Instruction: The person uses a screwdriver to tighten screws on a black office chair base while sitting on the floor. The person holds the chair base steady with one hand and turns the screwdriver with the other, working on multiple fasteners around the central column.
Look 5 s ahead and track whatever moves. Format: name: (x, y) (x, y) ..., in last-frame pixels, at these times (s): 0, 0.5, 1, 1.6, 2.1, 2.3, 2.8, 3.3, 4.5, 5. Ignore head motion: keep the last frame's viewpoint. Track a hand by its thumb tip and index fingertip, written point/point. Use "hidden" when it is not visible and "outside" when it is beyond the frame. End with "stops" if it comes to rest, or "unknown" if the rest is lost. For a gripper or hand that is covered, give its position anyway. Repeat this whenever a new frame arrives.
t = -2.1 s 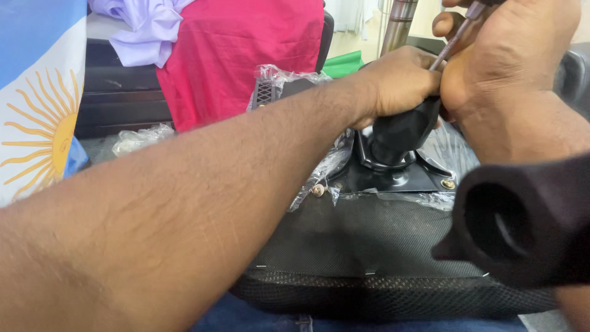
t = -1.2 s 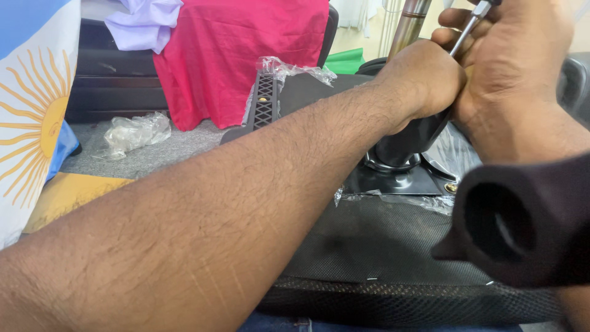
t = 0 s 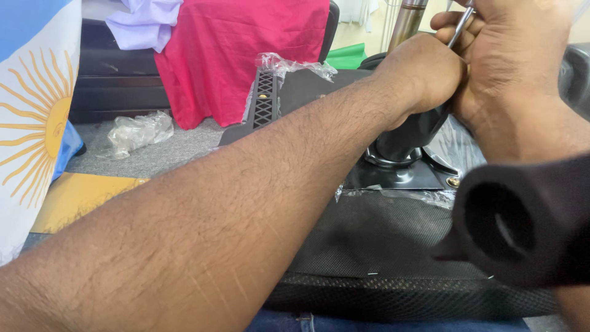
black-handled screwdriver: (470, 9) (484, 1) outside outside outside outside (484, 0) (576, 54) (492, 107) (498, 109)
left hand: (458, 66)/(450, 71) (453, 69)/(445, 74) (457, 65)/(454, 69) (446, 69)/(438, 68) (446, 67)/(437, 67) (449, 67)/(437, 71) (442, 74)/(429, 77) (470, 125)/(448, 66) (321, 156)/(330, 147) (326, 155)/(340, 130)
right hand: outside outside outside outside outside outside outside outside/(577, 17) (536, 83)/(492, 85) (542, 92)/(501, 90)

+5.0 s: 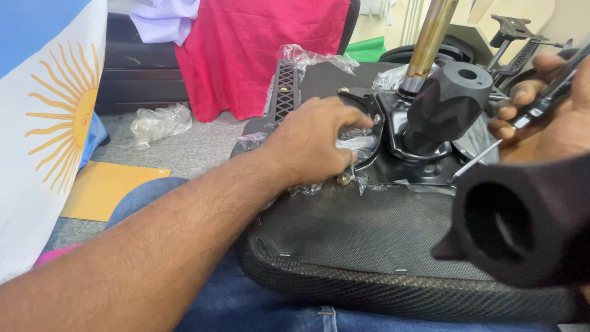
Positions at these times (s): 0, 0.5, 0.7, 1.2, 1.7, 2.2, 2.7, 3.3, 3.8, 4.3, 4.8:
black-handled screwdriver: (540, 103) (589, 111) (587, 103) (561, 84) (571, 82) (560, 103) outside outside (550, 94) (555, 91) (561, 98)
left hand: (352, 154)/(368, 128) (487, 208)/(487, 195) (478, 209)/(485, 193) (503, 184)/(480, 176) (514, 170)/(496, 172) (482, 195)/(485, 186) (483, 190)/(489, 180) (532, 204)/(516, 190) (502, 194)/(491, 193) (488, 191)/(477, 193) (487, 199)/(475, 201)
right hand: outside/(544, 82) outside outside outside/(569, 53) outside outside outside outside outside/(550, 82) (579, 83)/(550, 87) outside/(566, 81)

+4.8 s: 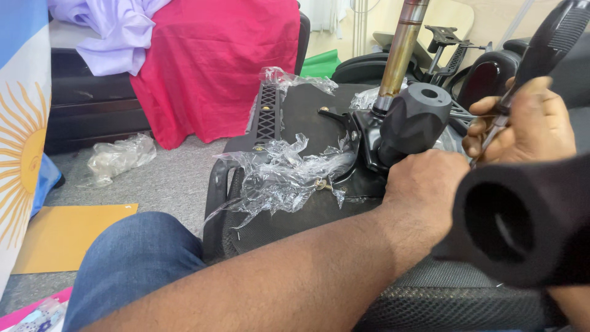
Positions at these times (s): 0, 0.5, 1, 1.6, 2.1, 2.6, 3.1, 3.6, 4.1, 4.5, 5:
black-handled screwdriver: (510, 101) (501, 99) (500, 99) (492, 109) (494, 105) (491, 106) (485, 106) (488, 107) (494, 99) (500, 99) (502, 96)
left hand: (464, 196)/(453, 199) (469, 205)/(455, 199) (468, 202)/(454, 199) (460, 204)/(450, 193) (450, 204)/(448, 198) (447, 196)/(450, 193) (452, 200)/(451, 198) (450, 196)/(451, 191) (449, 188)/(445, 189) (450, 187)/(446, 188) (455, 188)/(450, 190)
right hand: (540, 90)/(511, 87) (525, 88)/(501, 85) (518, 92)/(497, 86) (517, 94)/(489, 89) (494, 102)/(482, 97) (503, 101)/(490, 93) (499, 99)/(483, 96) (514, 97)/(486, 95) (505, 98)/(491, 98) (517, 99)/(499, 102) (513, 93)/(495, 95)

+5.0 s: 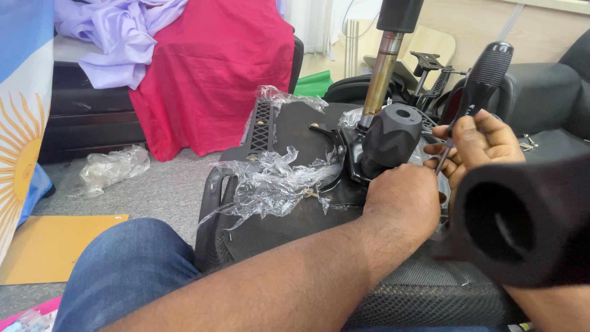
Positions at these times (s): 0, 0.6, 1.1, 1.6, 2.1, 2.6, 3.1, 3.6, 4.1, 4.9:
black-handled screwdriver: (461, 120) (457, 127) (461, 124) (457, 126) (459, 124) (465, 129) (482, 125) (475, 124) (472, 125) (458, 129)
left hand: (426, 199)/(422, 202) (424, 203)/(420, 205) (422, 206)/(419, 207) (421, 202)/(421, 202) (423, 198)/(422, 190) (425, 202)/(426, 196) (432, 207)/(433, 198) (437, 198)/(433, 188) (448, 207)/(435, 190) (448, 212)/(435, 195)
right hand: (469, 117)/(456, 118) (468, 123)/(465, 114) (459, 125)/(451, 121) (465, 125)/(457, 126) (463, 125)/(463, 115) (473, 123)/(465, 119) (481, 125)/(473, 115) (477, 127)/(470, 120) (473, 121)/(461, 114) (462, 127)/(452, 126)

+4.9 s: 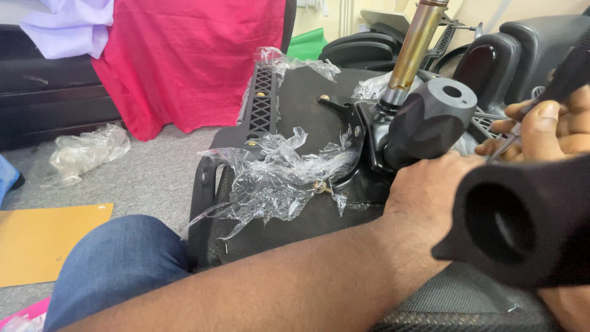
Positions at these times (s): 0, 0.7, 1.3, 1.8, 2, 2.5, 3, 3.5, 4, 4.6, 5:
black-handled screwdriver: (535, 108) (539, 109) (549, 109) (549, 115) (542, 115) (540, 116) (533, 115) (535, 115) (545, 117) (542, 113) (551, 115)
left hand: (506, 212)/(485, 188) (469, 204)/(472, 190) (471, 206)/(471, 196) (496, 220)/(480, 202) (494, 219)/(479, 200) (507, 238)/(475, 210) (512, 236)/(479, 227) (505, 227)/(482, 209) (500, 221)/(478, 211) (497, 229)/(478, 210) (476, 208)/(474, 189)
right hand: (547, 107)/(521, 103) (557, 108)/(575, 96) (544, 110)/(573, 98) (545, 107)/(541, 112) (567, 116)/(543, 116) (556, 109)/(533, 108) (548, 106)/(509, 116) (546, 121)/(508, 127) (568, 108)/(544, 99) (545, 110)/(541, 107) (551, 111)/(547, 103)

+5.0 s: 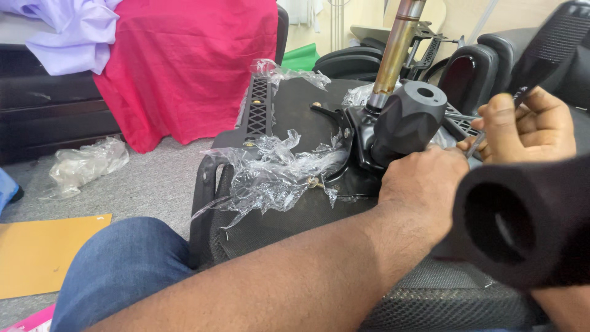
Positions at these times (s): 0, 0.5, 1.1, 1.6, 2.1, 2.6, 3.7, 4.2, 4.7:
left hand: (453, 191)/(451, 176) (462, 196)/(454, 174) (462, 199)/(450, 180) (460, 199)/(448, 178) (463, 197)/(449, 178) (468, 202)/(451, 177) (464, 199)/(448, 175) (465, 198)/(448, 188) (464, 195)/(448, 180)
right hand: (506, 101)/(505, 96) (513, 97)/(514, 94) (521, 100)/(510, 100) (508, 102)/(517, 98) (512, 101)/(521, 97) (520, 96)/(508, 100) (523, 99)/(502, 100) (504, 93)/(507, 92) (513, 102)/(511, 96)

